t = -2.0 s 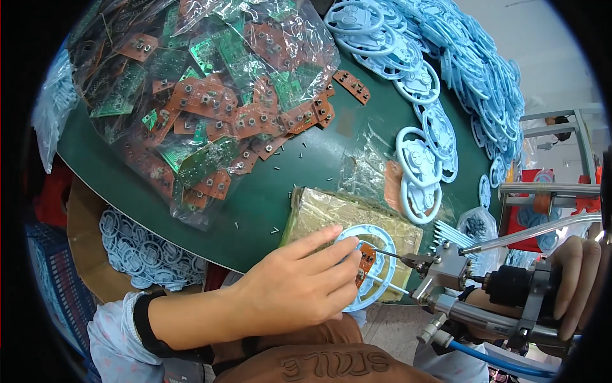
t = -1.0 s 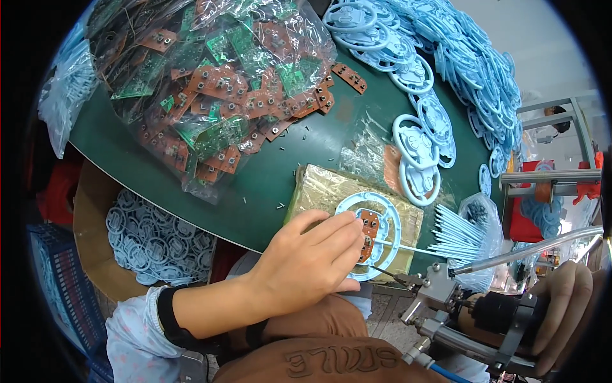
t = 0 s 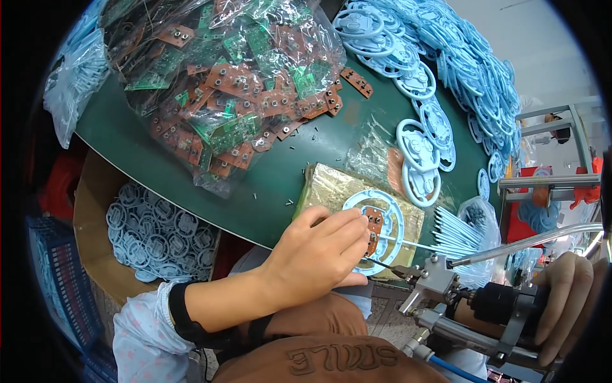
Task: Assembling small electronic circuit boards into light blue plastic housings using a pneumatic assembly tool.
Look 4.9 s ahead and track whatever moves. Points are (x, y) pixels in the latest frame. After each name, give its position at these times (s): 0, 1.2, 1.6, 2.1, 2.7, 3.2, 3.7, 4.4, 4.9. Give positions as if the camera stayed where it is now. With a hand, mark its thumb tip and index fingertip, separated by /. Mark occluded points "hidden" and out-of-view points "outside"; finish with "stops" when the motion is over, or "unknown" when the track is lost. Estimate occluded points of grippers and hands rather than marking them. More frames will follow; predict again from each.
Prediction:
pneumatic screwdriver: (495, 303) (544, 172) (563, 118) stops
light blue wheel housing base: (373, 232) (371, 235) (371, 235) (371, 235) (385, 247) (379, 235) (389, 200) (385, 217) (360, 222)
light blue antenna rod: (417, 245) (417, 245) (417, 245) (417, 245) (426, 236) (434, 228) (483, 132) (483, 147) hidden
light blue wheel housing cover: (417, 146) (394, 127) (407, 113) (414, 230) (390, 249) (374, 239) (381, 204) (381, 209) (357, 225)
left hand: (358, 281)/(364, 236) (405, 123)/(400, 97) (409, 150)/(394, 75) (349, 218)/(345, 189) (378, 257)/(386, 237) (370, 251)/(359, 224) (375, 239)/(368, 185) (358, 231)/(369, 189) (331, 265)/(386, 210)

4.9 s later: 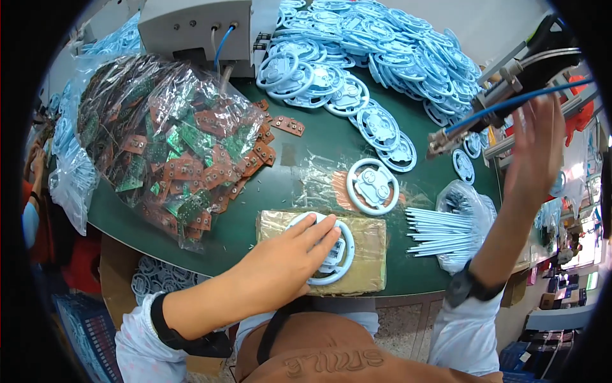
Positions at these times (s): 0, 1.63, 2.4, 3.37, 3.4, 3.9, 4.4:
pneumatic screwdriver: (516, 86) (394, 334) hidden (474, 247) (464, 249) (398, 227) (458, 224)
light blue wheel housing base: (320, 249) (328, 253) (328, 253) (305, 251) (307, 250) (304, 250) (327, 266)
light blue wheel housing cover: (320, 252) (328, 256) (328, 256) (306, 253) (307, 252) (304, 252) (327, 268)
left hand: (306, 291)/(338, 233) (312, 281)/(340, 222) (313, 282)/(339, 223) (307, 287)/(339, 258) (307, 288)/(339, 258) (313, 277)/(336, 257) (318, 299)/(348, 256)

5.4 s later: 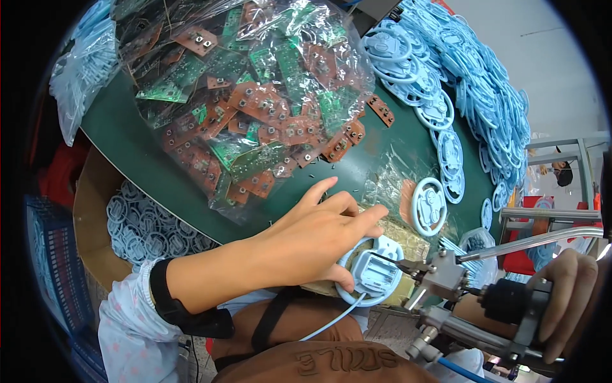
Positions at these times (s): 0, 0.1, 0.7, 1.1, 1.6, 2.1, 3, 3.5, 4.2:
pneumatic screwdriver: (499, 300) (495, 301) (532, 290) (547, 283) (549, 236) (560, 193) stops
brown circuit board: hidden hidden hidden hidden (326, 167) (350, 222) (353, 227) (355, 225) (349, 230)
left hand: (347, 288)/(385, 210) (348, 288)/(386, 210) (337, 326)/(332, 280) (260, 199)/(280, 168) (325, 180)/(329, 162) (347, 244)/(345, 223) (344, 238)/(342, 230) (347, 232)/(350, 224) (339, 237)/(343, 232)

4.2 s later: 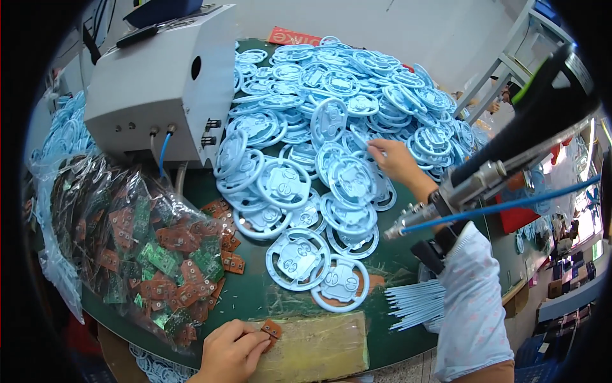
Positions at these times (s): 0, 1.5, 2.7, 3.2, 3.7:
brown circuit board: (270, 333) (265, 359) (299, 377) (307, 371) (314, 356)
left hand: (264, 342)/(264, 337) (258, 364)/(261, 358) (289, 379)/(300, 376) (302, 381)/(309, 374) (309, 368)/(314, 358)
right hand: (369, 148)/(368, 144) (347, 339)/(348, 325) (363, 352)/(362, 348) (364, 349)/(359, 346) (359, 352)/(358, 347)

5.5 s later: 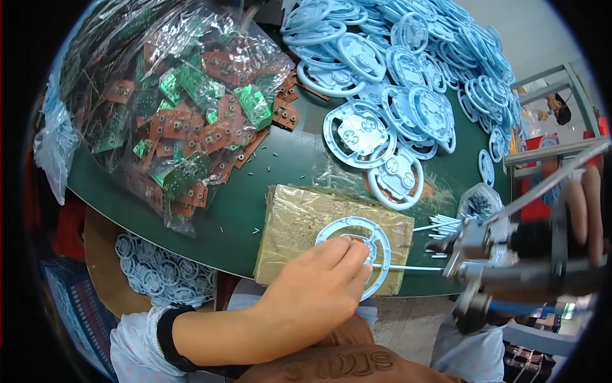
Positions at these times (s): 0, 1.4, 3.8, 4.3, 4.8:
pneumatic screwdriver: (535, 244) (512, 282) (474, 330) (572, 238) (603, 169)
brown circuit board: (360, 251) (356, 265) (362, 251) (368, 260) (368, 260)
light blue wheel housing base: (353, 258) (357, 265) (363, 252) (370, 260) (370, 260)
light blue wheel housing cover: (360, 133) (360, 133) (360, 133) (378, 132) (388, 125)
left hand: (354, 297)/(376, 273) (338, 312)/(347, 272) (350, 300)/(359, 258) (379, 220)/(375, 175) (404, 80)/(390, 98)

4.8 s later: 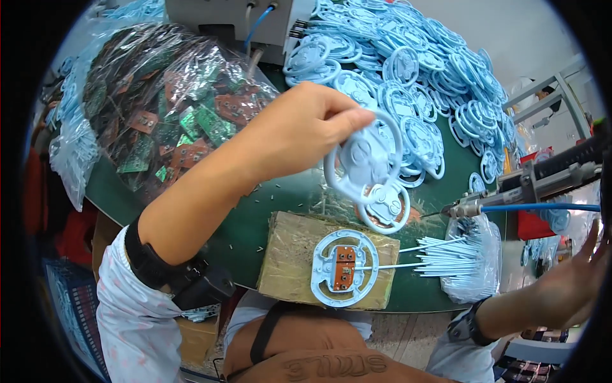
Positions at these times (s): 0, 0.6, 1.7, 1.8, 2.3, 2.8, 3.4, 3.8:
pneumatic screwdriver: (555, 172) (555, 172) (555, 172) (555, 172) (555, 172) (555, 172) (569, 193) (451, 309)
light blue wheel housing base: (344, 268) (337, 269) (348, 285) (343, 279) (345, 247) (356, 253) (341, 265) (339, 261)
light blue antenna rod: (394, 266) hidden (410, 279) (412, 267) (477, 164) (481, 220) hidden hidden
light blue wheel housing cover: (363, 156) (357, 270) (348, 290) (342, 281) (340, 246) (350, 257) (341, 267) (338, 263)
left hand: (369, 120)/(361, 135) (327, 246)/(317, 241) (333, 302)/(331, 274) (324, 297)/(327, 263) (331, 279)/(328, 230) (316, 267)/(328, 221) (316, 292)/(359, 242) (322, 293)/(364, 243)

